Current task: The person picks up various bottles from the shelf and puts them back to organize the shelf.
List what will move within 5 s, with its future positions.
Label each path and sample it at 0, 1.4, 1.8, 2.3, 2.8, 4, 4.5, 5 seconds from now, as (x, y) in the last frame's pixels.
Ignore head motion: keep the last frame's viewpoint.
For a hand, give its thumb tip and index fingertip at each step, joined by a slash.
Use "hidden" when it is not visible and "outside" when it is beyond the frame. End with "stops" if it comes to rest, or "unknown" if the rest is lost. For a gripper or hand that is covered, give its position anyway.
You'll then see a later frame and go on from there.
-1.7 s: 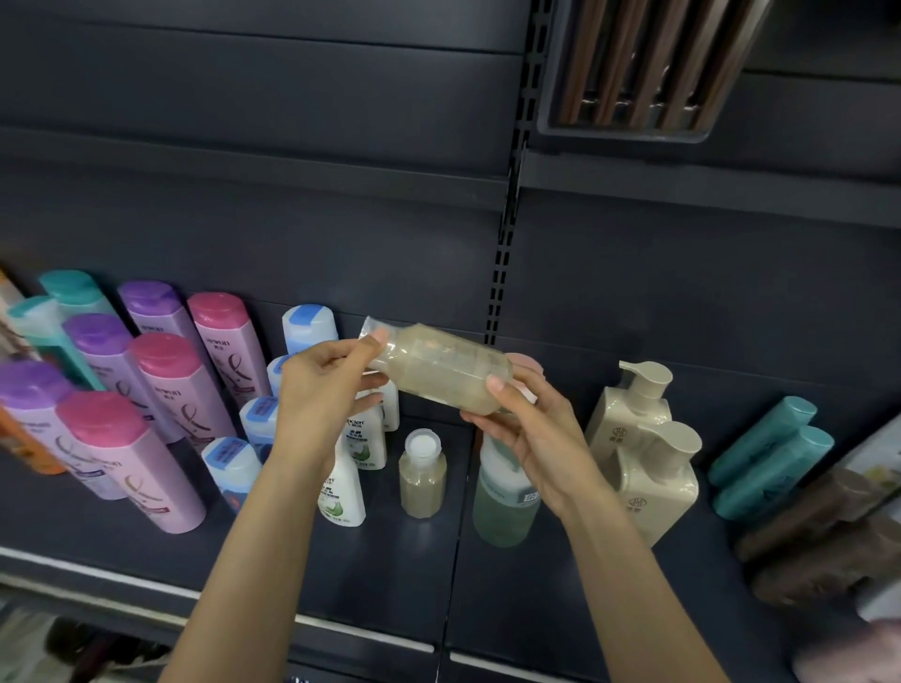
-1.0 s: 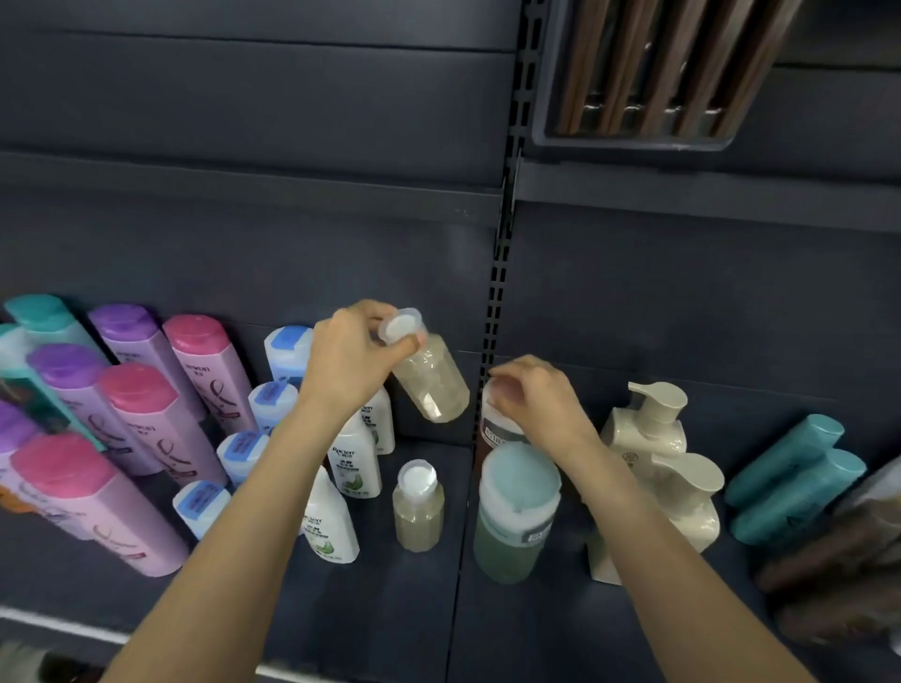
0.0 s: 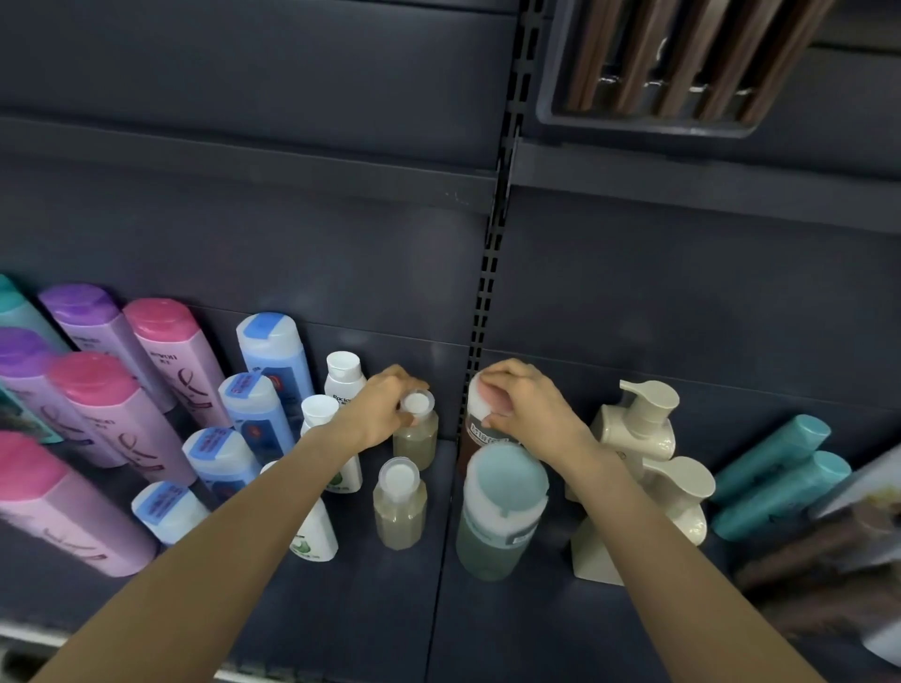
clear bottle of yellowish liquid: (400, 507) (349, 446) (300, 491) (258, 526) (216, 553) (246, 547) (328, 503) (392, 506)
left hand: (412, 420)/(426, 388) (281, 418)/(276, 399) (130, 480)/(138, 478) (70, 525)/(138, 497) (2, 592)/(9, 514) (80, 564)/(64, 463) (296, 461)/(285, 412) (418, 474)/(391, 437)
right hand: (484, 416)/(477, 370) (395, 471)/(388, 451) (378, 521)/(352, 511) (285, 575)/(300, 511) (274, 600)/(307, 492) (323, 567)/(325, 533) (414, 489)/(399, 520) (464, 497)/(466, 455)

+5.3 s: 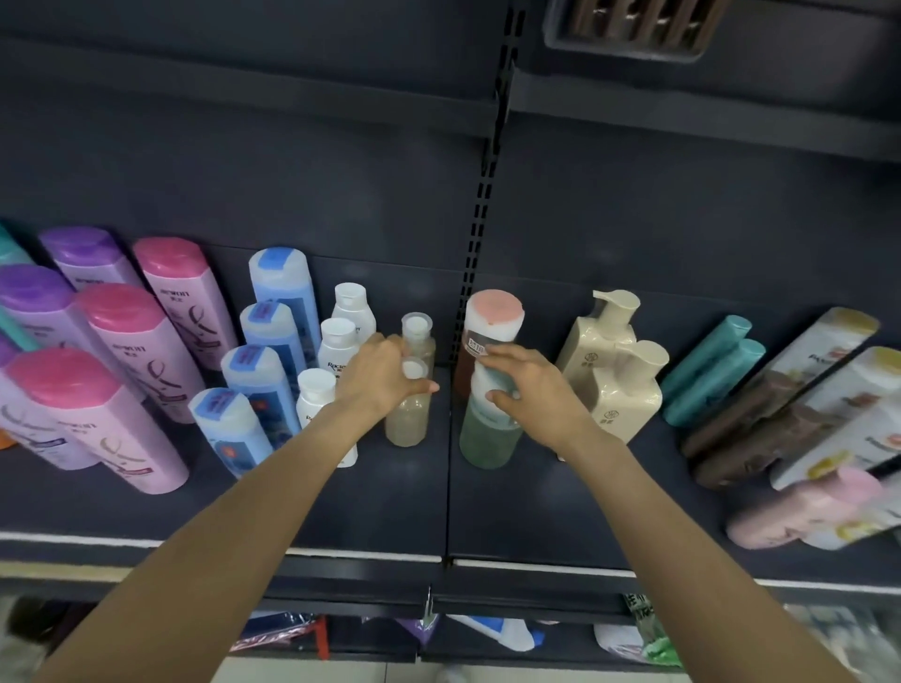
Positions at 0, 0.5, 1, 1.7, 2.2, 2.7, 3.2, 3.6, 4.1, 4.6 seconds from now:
white Rejoice shampoo bottle: (322, 413) (322, 413) (322, 413) (325, 430) (344, 389) (284, 373) (238, 365) (258, 356) (244, 350) (296, 327)
left hand: (439, 387)/(406, 361) (435, 396)/(407, 353) (234, 390)/(244, 358) (233, 397)/(245, 360) (285, 391)/(296, 392) (177, 397)/(194, 393) (105, 390)/(86, 331) (143, 415)/(99, 329) (142, 388)/(141, 341) (212, 347)/(242, 368)
right hand: (490, 390)/(476, 350) (489, 388)/(473, 350) (335, 392)/(327, 354) (321, 385)/(326, 359) (397, 334)/(392, 318) (361, 341)/(360, 312) (318, 359)/(319, 337) (341, 365)/(354, 323) (294, 360)/(318, 307) (305, 288)/(322, 261)

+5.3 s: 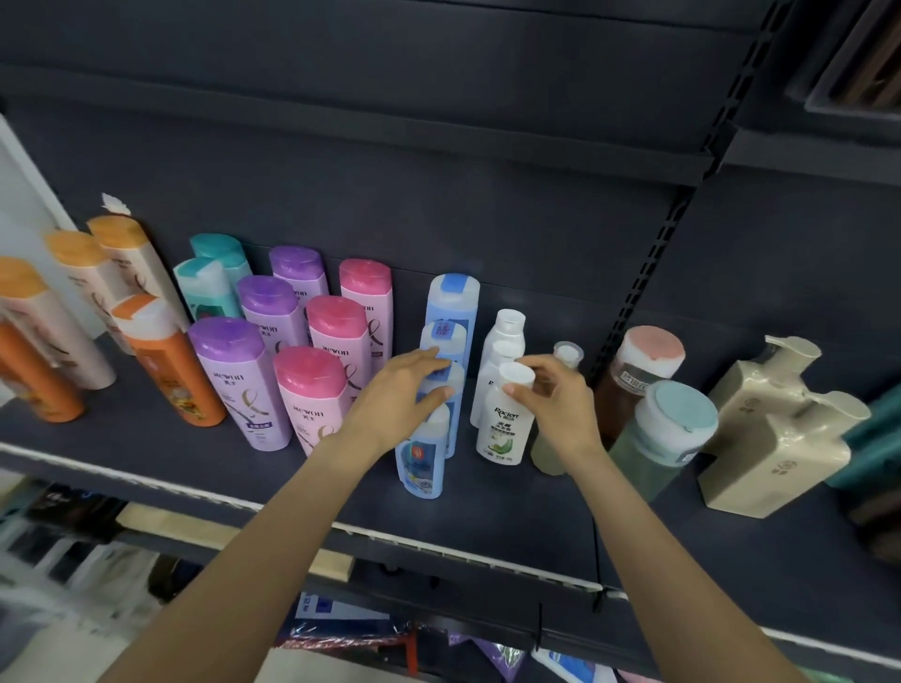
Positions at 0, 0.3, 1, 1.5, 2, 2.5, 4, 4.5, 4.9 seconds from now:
white Rejoice shampoo bottle: (505, 417) (493, 427) stops
white Rejoice shampoo bottle: (491, 376) (491, 376) (491, 376) (504, 367) (550, 298) (544, 303) (485, 322) (509, 316) (536, 308)
left hand: (447, 386)/(445, 355) (447, 387)/(447, 357) (447, 388)/(448, 359) (444, 379)/(447, 359) (473, 308)/(460, 304) (457, 311)/(471, 328) (415, 321)/(407, 261) (435, 306)/(441, 332) (446, 326)/(446, 321)
right hand: (507, 384)/(512, 364) (493, 402)/(500, 384) (510, 351)/(523, 324) (510, 344)/(515, 334) (598, 259)/(598, 247) (624, 268)/(618, 240) (555, 343)/(546, 324) (565, 302)/(575, 296) (560, 278)/(576, 266)

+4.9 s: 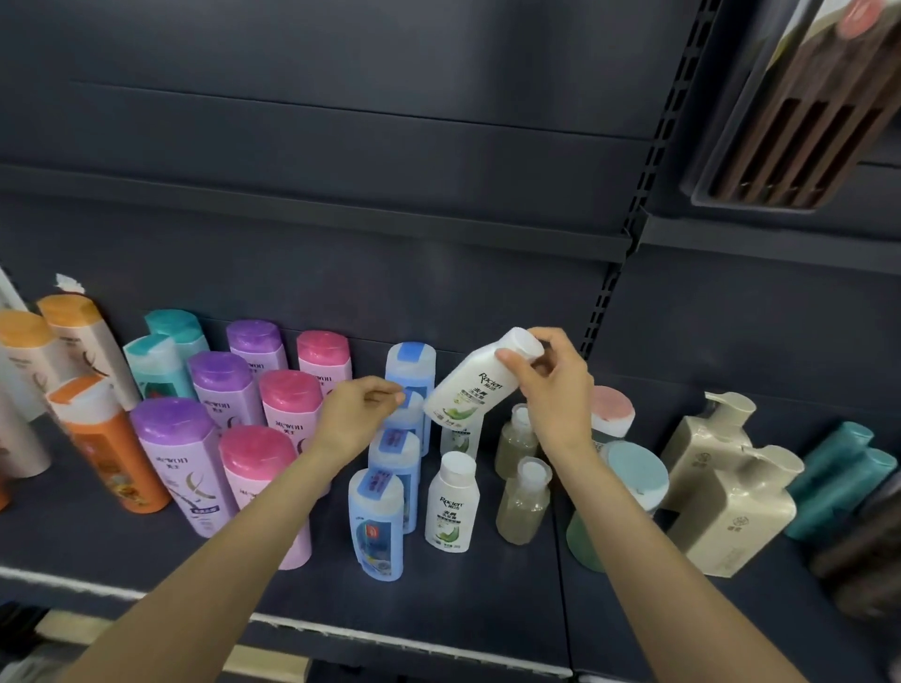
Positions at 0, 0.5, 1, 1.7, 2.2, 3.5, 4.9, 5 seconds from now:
white Rejoice shampoo bottle: (480, 380) (467, 431) (458, 441) stops
white Rejoice shampoo bottle: (462, 437) (462, 437) (462, 437) (460, 404) (478, 384) (462, 389) (449, 398) (445, 398)
left hand: (400, 397)/(400, 392) (409, 421)/(410, 390) (410, 422)/(412, 393) (409, 416)/(409, 384) (414, 393)/(413, 372) (399, 422)/(388, 342) (382, 397)/(393, 400) (378, 386)/(393, 403)
right hand: (502, 350)/(517, 338) (460, 407)/(478, 396) (446, 432)/(468, 417) (461, 396)/(470, 373) (489, 358)/(490, 349) (540, 390)/(531, 363) (524, 367)/(518, 371) (513, 368)/(504, 367)

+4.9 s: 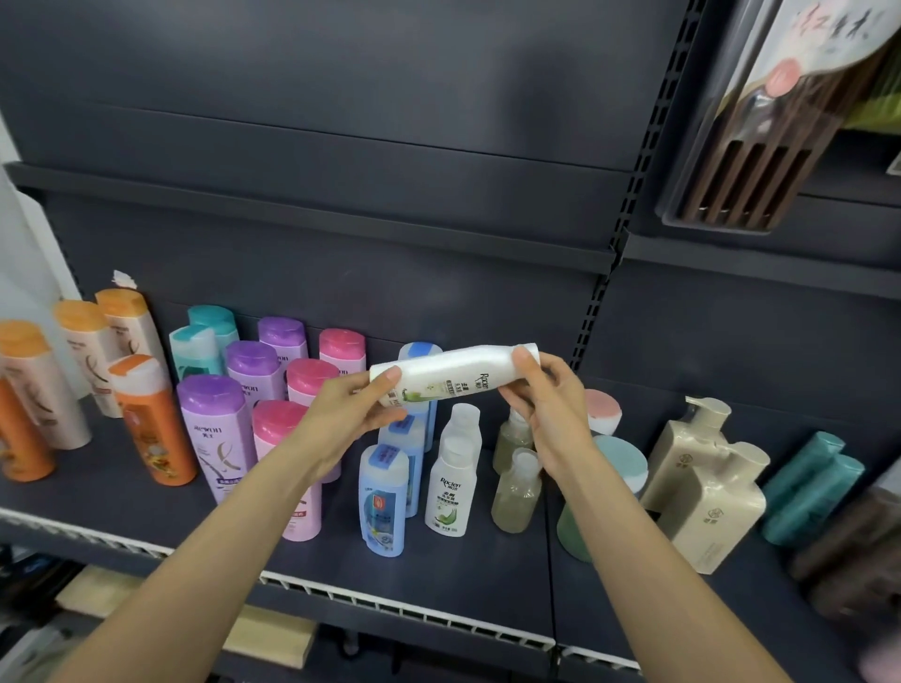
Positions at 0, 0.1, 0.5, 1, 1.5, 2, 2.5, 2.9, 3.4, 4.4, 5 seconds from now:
white Rejoice shampoo bottle: (452, 373) (449, 373) (458, 356) (477, 334) (465, 382) (455, 394) (447, 396) stops
blue shampoo bottle: (420, 352) (420, 352) (420, 352) (420, 352) (420, 352) (420, 352) (420, 352) (390, 356) (393, 324) (431, 259) (402, 246)
left hand: (396, 371)/(404, 378) (393, 363)/(404, 381) (402, 349)/(416, 379) (412, 361)/(414, 344) (422, 380)/(431, 346) (417, 380)/(430, 343) (365, 333)/(372, 308) (344, 351)/(354, 330) (362, 332)/(372, 323) (396, 320)/(408, 257) (344, 291)/(359, 220)
right hand: (517, 351)/(512, 358) (507, 352)/(500, 353) (498, 344)/(499, 325) (496, 319)/(498, 301) (468, 377)/(469, 369) (464, 390)/(462, 381) (432, 352)/(436, 331) (403, 367)/(414, 345) (421, 315)/(434, 292) (469, 235)/(498, 218) (450, 290)/(468, 233)

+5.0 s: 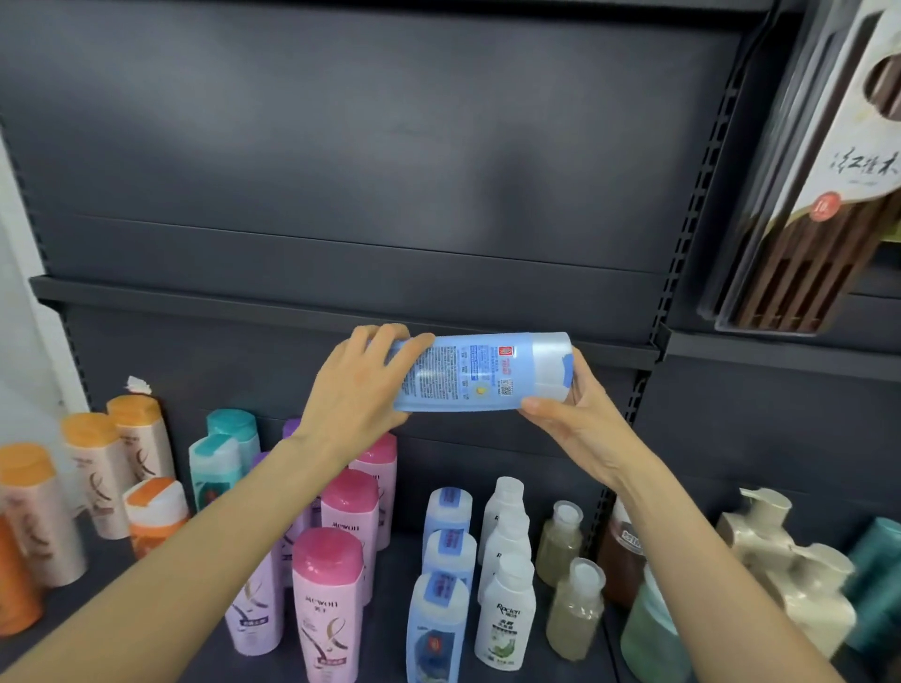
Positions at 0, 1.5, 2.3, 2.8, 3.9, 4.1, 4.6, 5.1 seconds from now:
blue shampoo bottle: (479, 373) (440, 387) (423, 432) (423, 456) (426, 472) stops
blue shampoo bottle: (449, 511) (449, 511) (449, 511) (449, 511) (444, 518) (441, 515) (456, 406) (461, 381)
left hand: (397, 407)/(418, 338) (418, 430)/(424, 399) (384, 459)/(386, 425) (383, 458)/(384, 427) (369, 485)/(369, 465) (367, 484)/(370, 468) (415, 417)/(402, 414) (399, 377)/(399, 391)
right hand: (518, 409)/(527, 346) (480, 341)/(484, 312) (437, 423)/(446, 398) (440, 464)/(448, 440) (442, 514)/(439, 484) (443, 499)/(438, 477) (477, 360)/(480, 337) (526, 361)/(524, 343)

